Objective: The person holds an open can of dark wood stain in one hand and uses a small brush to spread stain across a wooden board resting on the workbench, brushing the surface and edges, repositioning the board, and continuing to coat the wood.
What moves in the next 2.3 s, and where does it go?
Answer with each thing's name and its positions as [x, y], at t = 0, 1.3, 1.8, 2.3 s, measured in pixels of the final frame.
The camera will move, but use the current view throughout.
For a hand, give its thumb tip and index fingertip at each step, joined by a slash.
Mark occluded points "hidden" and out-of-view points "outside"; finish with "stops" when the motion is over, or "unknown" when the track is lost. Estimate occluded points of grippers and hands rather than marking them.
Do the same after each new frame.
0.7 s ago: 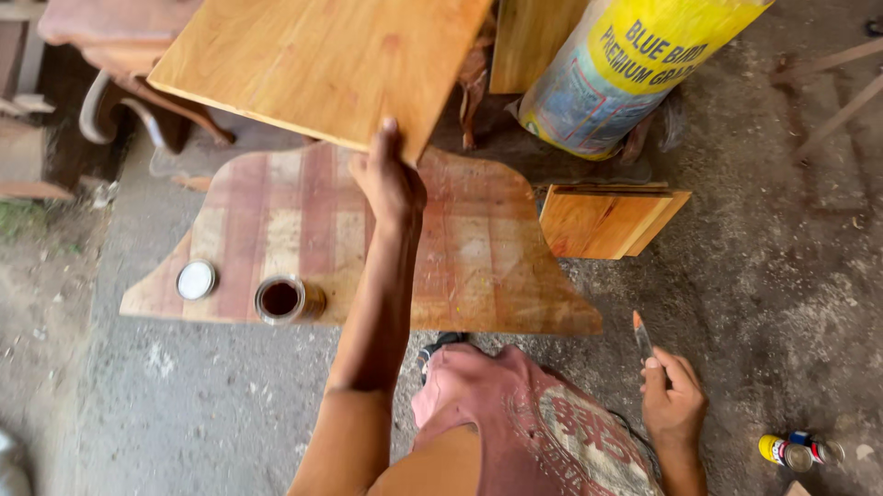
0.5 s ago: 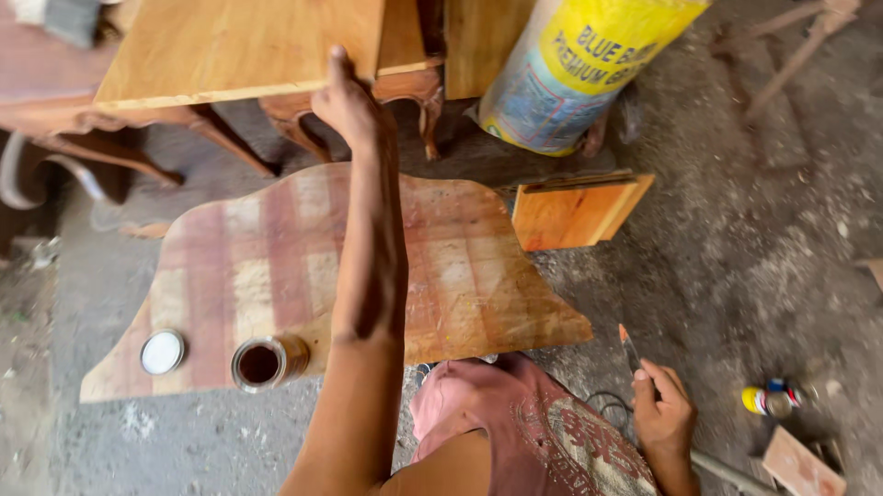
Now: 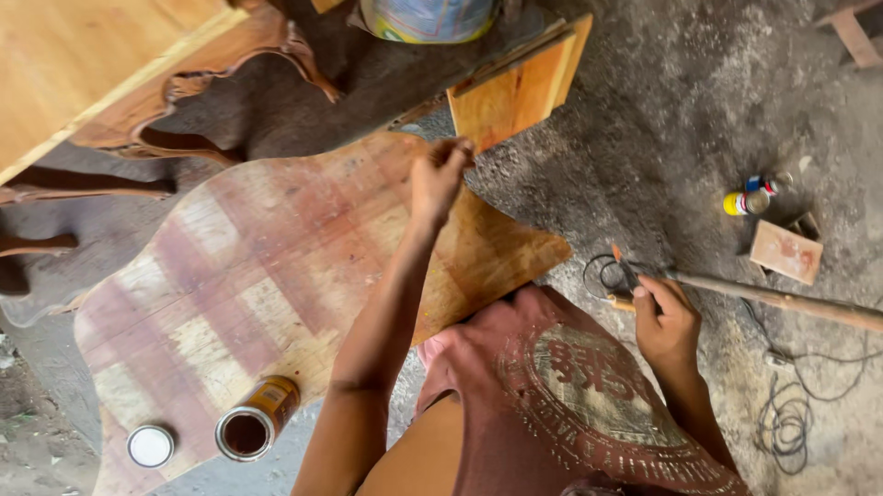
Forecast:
orange wooden board with dark reddish grain: [508, 99] [533, 121] [617, 112] [503, 191]
small paintbrush: [628, 274] [703, 261] [714, 202] [687, 203]
left hand: [462, 140]/[465, 137] [525, 122]/[517, 117] [601, 108]/[586, 108] [449, 271]/[448, 261]
right hand: [641, 290]/[644, 277] [715, 271]/[708, 267] [726, 213]/[721, 208] [703, 217]/[696, 208]

